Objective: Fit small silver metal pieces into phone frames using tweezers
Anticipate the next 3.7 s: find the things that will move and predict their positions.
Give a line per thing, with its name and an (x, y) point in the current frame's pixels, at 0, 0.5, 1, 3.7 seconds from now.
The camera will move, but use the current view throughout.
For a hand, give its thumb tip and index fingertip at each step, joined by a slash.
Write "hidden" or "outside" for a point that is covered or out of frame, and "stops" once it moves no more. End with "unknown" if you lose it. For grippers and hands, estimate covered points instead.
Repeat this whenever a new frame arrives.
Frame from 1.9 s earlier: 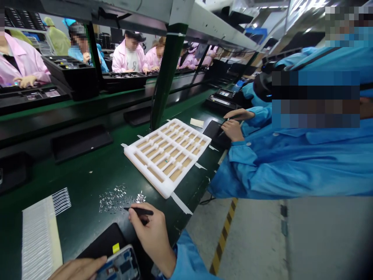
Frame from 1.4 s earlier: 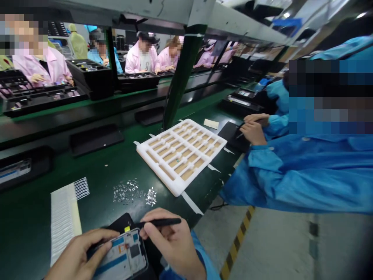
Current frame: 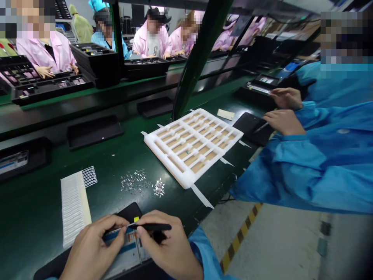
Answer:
black tweezers: (152, 226) (153, 236) (151, 254) (147, 242)
left hand: (125, 228)/(128, 229) (128, 226)/(130, 224) (126, 227)/(129, 221) (107, 258)/(114, 239)
right hand: (140, 227)/(134, 228) (141, 234)/(132, 230) (140, 238)/(129, 235) (155, 228)/(141, 231)

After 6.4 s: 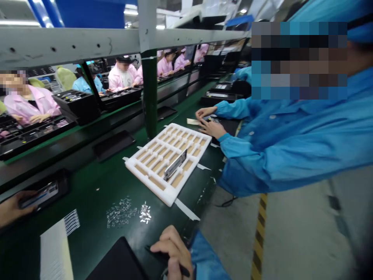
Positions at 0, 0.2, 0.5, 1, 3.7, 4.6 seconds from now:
black tweezers: (169, 260) (162, 256) (169, 243) (171, 246) (150, 246) (139, 257)
phone frame with blue strips: (175, 165) (175, 165) (179, 159) (184, 159) outside outside
small silver metal piece: hidden hidden hidden hidden (125, 260) (120, 268)
right hand: (175, 261)/(150, 253) (170, 251)/(148, 248) (164, 233)/(152, 238) (164, 233)/(153, 243) (137, 252)/(137, 251) (119, 277)/(124, 258)

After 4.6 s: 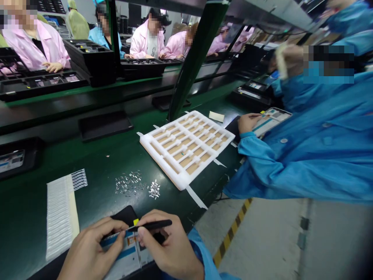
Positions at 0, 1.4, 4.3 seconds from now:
black tweezers: (152, 226) (158, 228) (174, 221)
phone frame with blue strips: (124, 253) (117, 257) hidden
left hand: (125, 232)/(129, 230) (77, 190)/(78, 186) unknown
right hand: (131, 239)/(134, 223) (147, 229)/(141, 227) (186, 215)/(164, 218)

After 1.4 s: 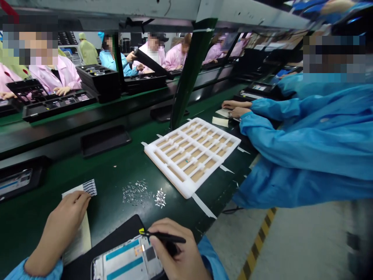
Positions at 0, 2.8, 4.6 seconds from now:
black tweezers: (164, 236) (181, 231) (184, 218)
phone frame with blue strips: (125, 262) hidden (62, 164)
right hand: (153, 237)/(147, 235) (192, 224)/(171, 227) (194, 210)/(171, 209)

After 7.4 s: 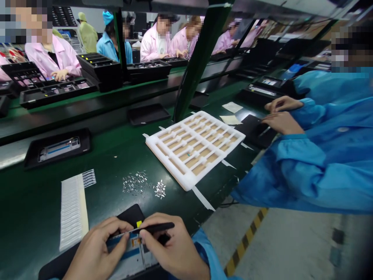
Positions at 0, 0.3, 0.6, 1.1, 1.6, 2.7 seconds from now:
black tweezers: (154, 228) (154, 230) (155, 240) (154, 258) (149, 257) (155, 246)
phone frame with blue strips: (128, 254) (127, 253) (128, 254) (127, 253) (128, 252) (120, 253)
left hand: (129, 231)/(134, 232) (128, 230)/(132, 234) (131, 231)/(134, 233) (128, 231)/(134, 229) (126, 231)/(133, 228) (95, 197)/(93, 191)
right hand: (141, 229)/(136, 232) (142, 229)/(136, 232) (141, 237)/(134, 234) (140, 244)/(131, 242) (142, 247)/(133, 241) (143, 241)/(136, 236)

